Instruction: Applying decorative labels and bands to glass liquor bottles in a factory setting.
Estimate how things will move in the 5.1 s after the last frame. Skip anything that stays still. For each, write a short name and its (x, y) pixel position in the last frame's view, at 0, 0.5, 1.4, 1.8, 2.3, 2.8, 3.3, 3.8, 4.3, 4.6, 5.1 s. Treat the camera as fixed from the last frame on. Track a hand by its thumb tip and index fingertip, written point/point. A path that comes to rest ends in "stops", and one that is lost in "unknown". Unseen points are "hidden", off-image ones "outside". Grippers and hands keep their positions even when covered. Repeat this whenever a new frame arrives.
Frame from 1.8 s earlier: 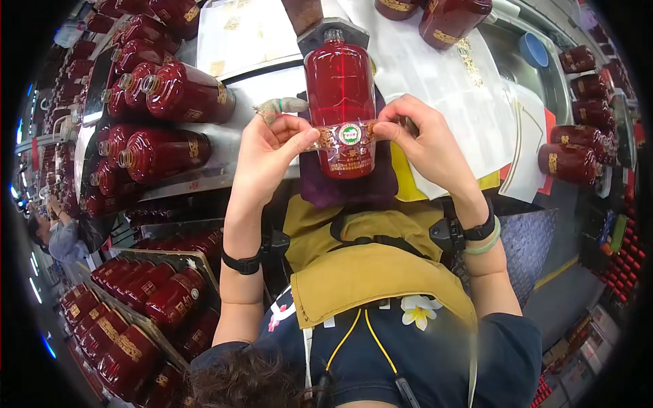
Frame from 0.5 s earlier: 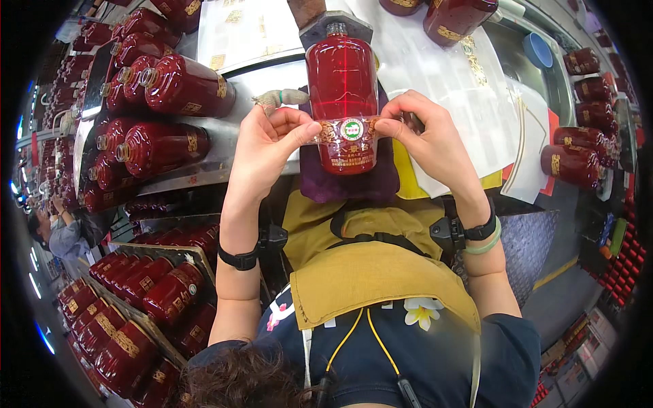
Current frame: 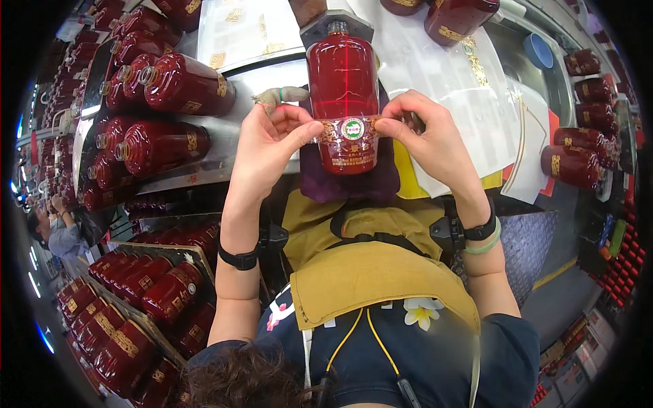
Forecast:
dark green squeegee card: (412, 121) (416, 88) (407, 125) (404, 125) (409, 114) (377, 161) (353, 173) (398, 117) (400, 118) (400, 113) (417, 122)
left hand: (316, 126)/(303, 97) (351, 137)/(297, 77) (342, 151)/(306, 84) (339, 146)/(309, 84) (339, 138)/(312, 82) (339, 141)/(312, 81) (310, 124)/(302, 88) (305, 121)/(301, 107) (312, 120)/(308, 108) (310, 117)/(302, 94) (310, 155)/(302, 100)
right hand: (381, 125)/(387, 122) (420, 91)/(415, 65) (366, 149)/(380, 95) (365, 151)/(376, 94) (413, 119)/(410, 99) (400, 171)/(387, 165) (386, 175)/(369, 166) (346, 129)/(379, 79) (349, 128)/(383, 79) (364, 119)/(392, 71) (374, 135)/(399, 74)

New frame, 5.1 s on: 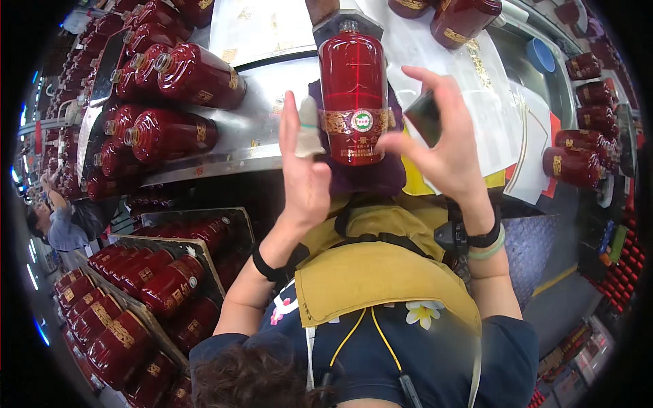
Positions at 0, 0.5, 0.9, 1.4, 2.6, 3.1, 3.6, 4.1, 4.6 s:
gold band label with green seal: (361, 121) (361, 113) (348, 122) (338, 122) (350, 121) (357, 120) (363, 121) stops
dark green squeegee card: (424, 116) (407, 136) (410, 118) (411, 120) (414, 114) (409, 106) (351, 189) (340, 174) (412, 30)
left hand: (320, 145)/(313, 94) (343, 175)/(341, 118) (337, 119)/(324, 87) (358, 120)/(342, 87) (328, 105)/(324, 79) (340, 114)/(333, 91) (317, 113)/(339, 93) (338, 185)/(319, 116) (287, 74)/(278, 53)
right hand: (383, 128)/(407, 71) (366, 163)/(395, 79) (382, 113)/(389, 86) (377, 121)/(383, 87) (417, 102)/(422, 87) (412, 114)/(413, 101) (379, 198)/(360, 191) (363, 173)/(344, 161) (423, 29)/(419, 9)

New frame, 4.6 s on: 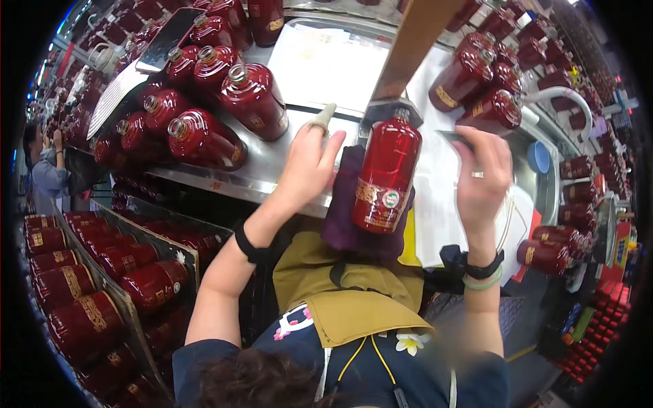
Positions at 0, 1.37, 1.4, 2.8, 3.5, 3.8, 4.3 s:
gold Chinese character decal: hidden hidden hidden (332, 105) (335, 96) (357, 102) (401, 162)
white decal backing sheet: hidden (359, 88) (359, 87) (555, 286) (526, 304) hidden hidden
left hand: (335, 132)/(330, 108) (337, 80)/(348, 75) (336, 75)/(348, 69) (334, 93)/(338, 83) (328, 87)/(331, 61) (352, 104)/(346, 61) (391, 179)/(374, 123)
right hand: (460, 138)/(464, 124) (452, 94)/(446, 86) (444, 87)/(439, 80) (560, 320)/(562, 317) (523, 316)/(520, 315) (529, 285)/(527, 290) (484, 204)/(490, 193)

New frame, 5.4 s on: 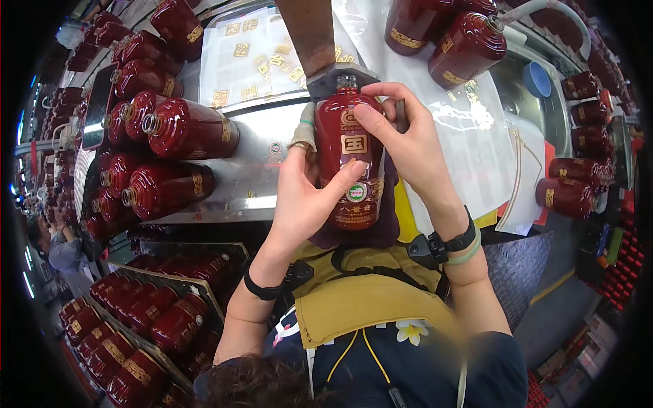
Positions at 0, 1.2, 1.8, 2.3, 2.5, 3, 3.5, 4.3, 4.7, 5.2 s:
dark green squeegee card: (400, 114) (405, 142) (406, 133) (403, 131) (403, 131) (394, 93) (381, 80) (398, 151) (406, 106) (332, 113)
left hand: (361, 165)/(335, 120) (346, 142)/(321, 107) (339, 127)/(322, 100) (343, 120)/(329, 98) (341, 121)/(328, 99) (331, 113)/(330, 98) (317, 112)/(326, 101) (346, 160)/(318, 113) (329, 149)/(321, 115) (248, 144)/(292, 116)
right hand: (356, 112)/(363, 98) (362, 139)/(375, 101) (365, 125)/(374, 99) (361, 123)/(370, 99) (362, 123)/(371, 99) (403, 94)/(397, 77) (386, 85)/(371, 72) (360, 166)/(378, 113) (409, 112)/(413, 78) (357, 127)/(344, 118)

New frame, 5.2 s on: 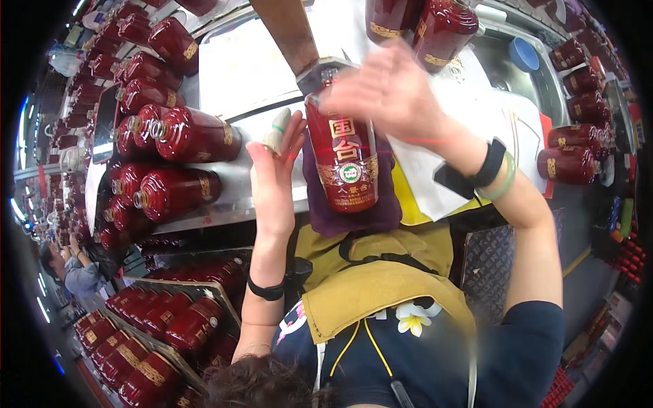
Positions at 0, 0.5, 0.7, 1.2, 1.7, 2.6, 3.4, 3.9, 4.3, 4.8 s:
gold band label with green seal: (349, 173) (350, 174) (350, 173) (350, 173) (349, 171) (332, 173) (353, 169) (351, 170) (344, 170) (341, 171)
dark green squeegee card: (316, 100) (424, 107) (415, 91) (306, 95) (360, 131) (368, 159) (405, 154) (374, 165) (372, 162) (361, 146)
gold Chinese character decal: (342, 128) (342, 127) (341, 128) (341, 126) (340, 124) (315, 128) hidden hidden hidden hidden
left hand: (246, 139)/(286, 114) (352, 160)/(344, 101) (352, 175)/(353, 115) (216, 198)/(255, 128) (368, 208)/(297, 144) (352, 197)/(311, 146) (344, 200)/(344, 157) (348, 193)/(333, 150) (343, 198)/(321, 155) (354, 182)/(323, 135)
right hand: (342, 111)/(327, 103) (430, 106)/(434, 85) (420, 90)/(423, 71) (318, 98)/(316, 88) (378, 141)/(371, 136) (379, 188)/(372, 176) (409, 141)/(410, 134) (386, 150)/(388, 135) (375, 153)/(371, 133) (372, 170)/(368, 160)

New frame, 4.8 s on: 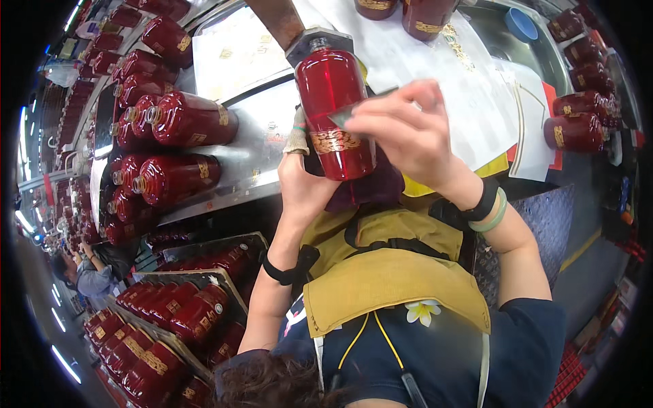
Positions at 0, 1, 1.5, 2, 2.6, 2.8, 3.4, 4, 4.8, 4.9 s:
gold band label with green seal: (336, 141) (348, 150) (342, 141) (337, 141) (332, 142) (336, 140) (332, 144) (343, 136) stops
dark green squeegee card: (352, 110) (389, 109) (375, 101) (361, 93) (344, 136) (346, 139) (350, 146) (354, 154) (382, 137) (400, 118)
left hand: (352, 153)/(317, 108) (351, 167)/(347, 117) (347, 168)/(307, 117) (347, 166)/(302, 115) (353, 161)/(330, 127) (352, 164)/(329, 128) (352, 166)/(327, 128) (355, 161)/(292, 112) (360, 172)/(303, 111) (347, 148)/(288, 107)
right hand: (367, 135)/(359, 123) (394, 117)/(389, 110) (358, 170)/(352, 172) (374, 106)/(367, 95) (353, 141)/(346, 129) (358, 174)/(343, 175) (368, 158)/(357, 153) (377, 161)/(363, 158) (389, 139)/(389, 127) (399, 116)/(405, 98)

